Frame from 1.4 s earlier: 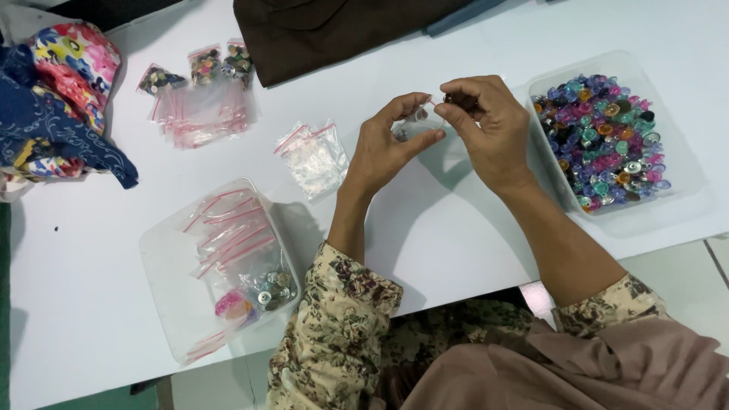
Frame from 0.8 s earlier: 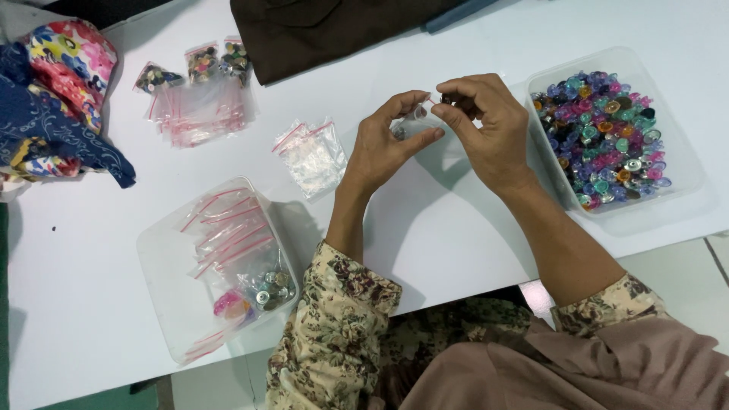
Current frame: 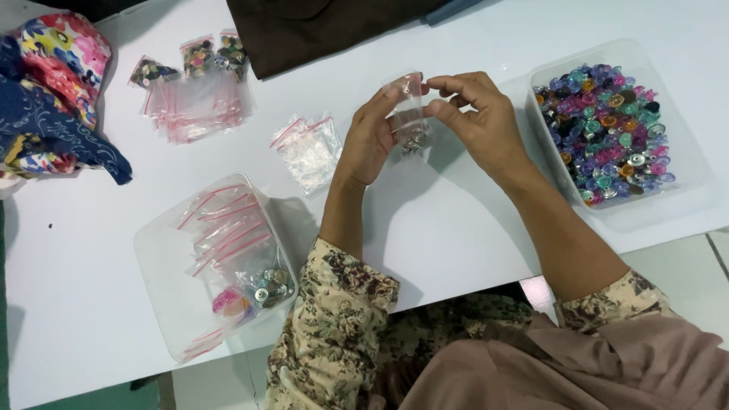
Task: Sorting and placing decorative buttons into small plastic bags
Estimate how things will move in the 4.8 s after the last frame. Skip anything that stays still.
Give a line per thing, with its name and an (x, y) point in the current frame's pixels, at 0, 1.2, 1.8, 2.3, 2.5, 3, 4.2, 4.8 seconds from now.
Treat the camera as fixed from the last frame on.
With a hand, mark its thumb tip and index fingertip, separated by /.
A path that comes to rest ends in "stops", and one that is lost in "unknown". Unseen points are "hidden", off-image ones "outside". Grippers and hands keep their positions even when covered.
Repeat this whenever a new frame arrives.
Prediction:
small zip bag of metal buttons: (409, 114) (440, 90) (431, 99) (441, 88) (444, 83) (454, 100) (433, 92) (443, 95)
left hand: (395, 88)/(420, 77) (388, 89)/(408, 82) (422, 119)/(420, 94) (434, 117)/(431, 104) (433, 115)/(434, 106) (440, 127)/(441, 118) (424, 105)/(426, 101) (433, 109)/(433, 109)
right hand: (435, 103)/(430, 82) (446, 98)/(448, 99) (442, 105)/(442, 103) (438, 104)/(442, 100) (443, 95)/(448, 94) (443, 98)/(447, 89) (440, 96)/(441, 94) (445, 95)/(449, 90)

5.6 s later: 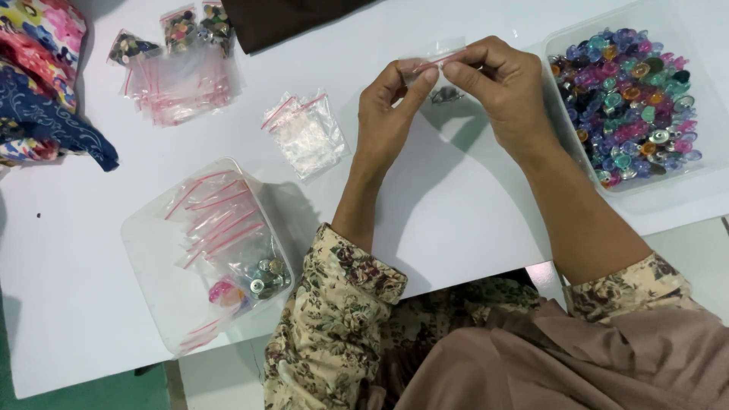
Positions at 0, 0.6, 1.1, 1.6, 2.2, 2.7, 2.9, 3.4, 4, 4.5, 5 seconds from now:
small zip bag of metal buttons: (443, 75) (436, 95) (425, 82) (437, 76) (433, 80) (428, 94) (430, 92) (431, 93) (442, 91) (429, 94) (404, 126)
left hand: (431, 74)/(434, 70) (434, 82)/(435, 82) (421, 74)/(420, 72) (430, 78)/(429, 77) (431, 79)/(430, 65) (433, 78)/(435, 76) (433, 78)/(435, 71) (428, 76)/(428, 76) (437, 81)/(438, 80) (418, 82)/(419, 77) (399, 121)/(402, 112)
right hand: (446, 68)/(450, 62) (428, 104)/(412, 78) (424, 97)/(420, 97) (436, 76)/(441, 70) (442, 73)/(445, 65) (441, 73)/(442, 68) (448, 67)/(448, 68) (453, 61)/(456, 63) (427, 91)/(432, 84) (418, 105)/(415, 85) (422, 100)/(424, 102)

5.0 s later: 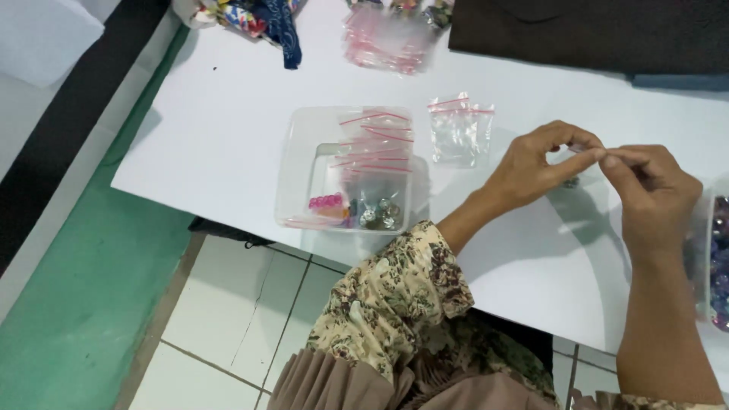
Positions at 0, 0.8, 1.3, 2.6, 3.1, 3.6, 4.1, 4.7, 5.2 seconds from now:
small zip bag of metal buttons: (572, 167) (355, 226) (317, 222) (337, 217) stops
clear tub of colorful buttons: (716, 260) hidden hidden outside outside outside outside outside outside
left hand: (596, 157)/(599, 153) (357, 207)/(350, 196) (305, 214)/(301, 210) (701, 271)/(725, 237) (726, 270)/outside outside (683, 244)/(673, 243) (655, 215)/(657, 186) (653, 213)/(670, 181)
right hand: (608, 156)/(608, 158) (381, 199)/(377, 190) (317, 213)/(312, 206) outside outside outside outside/(709, 315) outside (706, 263)/(681, 262)

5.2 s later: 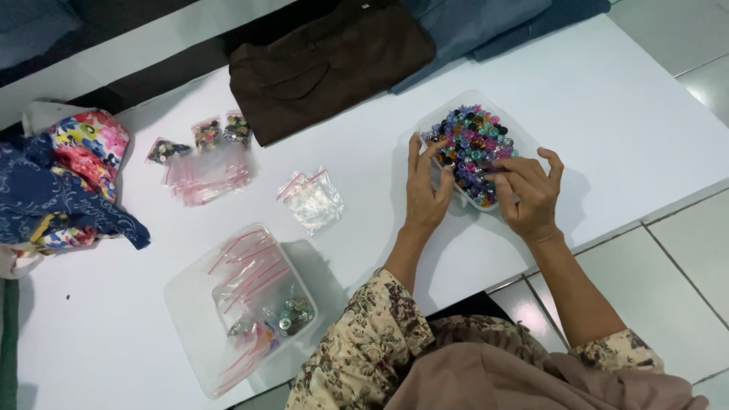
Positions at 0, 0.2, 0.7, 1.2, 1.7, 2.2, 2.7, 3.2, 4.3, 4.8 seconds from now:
clear tub of colorful buttons: (472, 150) (475, 145) (470, 148) (475, 149) (503, 150) stops
handful of mixed colorful buttons: hidden hidden hidden hidden hidden hidden (521, 149) (513, 158) (516, 137) (513, 134)
left hand: (448, 165)/(440, 141) (448, 166)/(441, 144) (446, 164)/(443, 145) (445, 163)/(443, 140) (470, 190)/(453, 137) (497, 185)/(478, 135) (500, 172)/(497, 131) (498, 185)/(491, 129) (515, 141)/(519, 112) (501, 141)/(515, 104)
right hand: (497, 173)/(490, 180) (494, 175)/(490, 177) (492, 174)/(496, 180) (492, 186)/(493, 194) (506, 167)/(480, 129) (535, 167)/(507, 130) (540, 156)/(516, 137) (529, 166)/(512, 126) (533, 160)/(521, 128) (535, 154)/(522, 126)

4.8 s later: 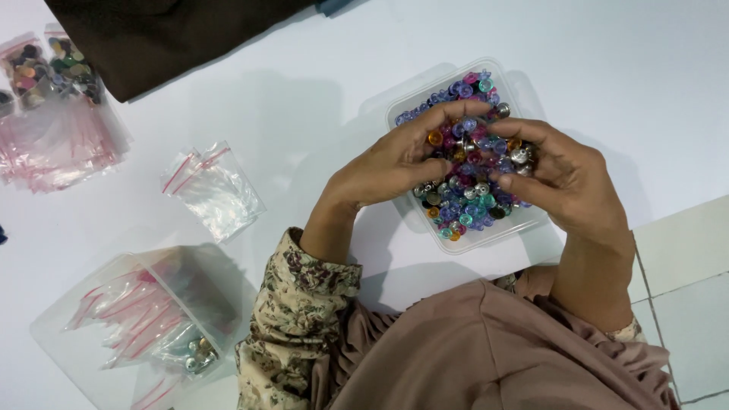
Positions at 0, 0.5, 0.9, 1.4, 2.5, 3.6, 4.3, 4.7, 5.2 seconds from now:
handful of mixed colorful buttons: (476, 150) (479, 166) hidden hidden hidden hidden hidden hidden hidden
round silver metal button: hidden hidden hidden hidden (370, 159) (321, 168) (309, 165) (317, 163) (317, 163)
left hand: (454, 166)/(488, 107) (433, 175)/(498, 118) (462, 159)/(477, 138) (468, 161)/(462, 156) (362, 166)/(364, 162) (308, 174)/(310, 173) (310, 174)/(310, 162) (356, 199)/(359, 191) (459, 151)/(463, 149)
right hand: (500, 181)/(495, 129) (509, 179)/(497, 158) (525, 171)/(509, 163) (494, 169)/(488, 155) (468, 139)/(470, 132) (322, 182)/(306, 177) (327, 194)/(314, 184) (413, 266)/(401, 256) (495, 181)/(492, 164)

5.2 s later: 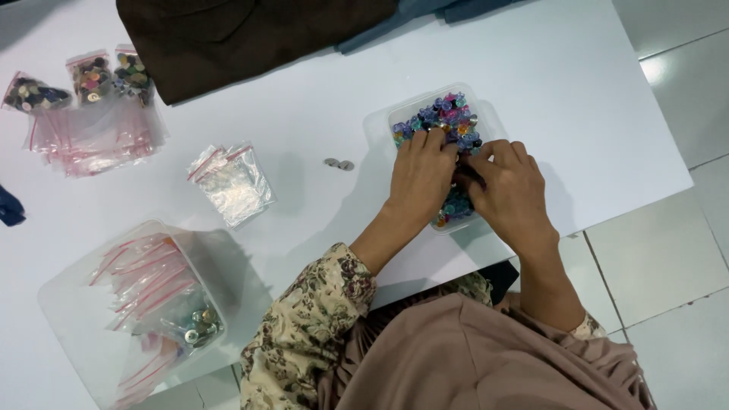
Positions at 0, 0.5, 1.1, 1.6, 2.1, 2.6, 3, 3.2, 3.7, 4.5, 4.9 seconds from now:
round dark metal button: hidden hidden hidden (415, 180) (339, 198) stops
round dark metal button: hidden hidden (453, 173) (449, 174) (347, 199) (348, 188) stops
round bronze metal button: hidden hidden hidden hidden hidden hidden hidden hidden hidden (441, 167) (470, 176)
left hand: (446, 156)/(449, 153) (455, 163)/(450, 157) (445, 161)/(441, 159) (405, 182)/(403, 177) (328, 203)/(326, 202) (329, 196)/(327, 194) (322, 192)/(321, 187) (346, 192)/(344, 182) (430, 198)/(425, 198) (419, 164)/(420, 161) (426, 176)/(407, 173)
right hand: (474, 178)/(471, 164) (469, 169)/(471, 165) (462, 177)/(465, 167) (452, 177)/(448, 169) (351, 201)/(346, 198) (353, 187)/(353, 183) (351, 202)/(348, 183) (384, 227)/(376, 210) (454, 205)/(452, 199) (447, 167)/(444, 162) (477, 169)/(468, 166)

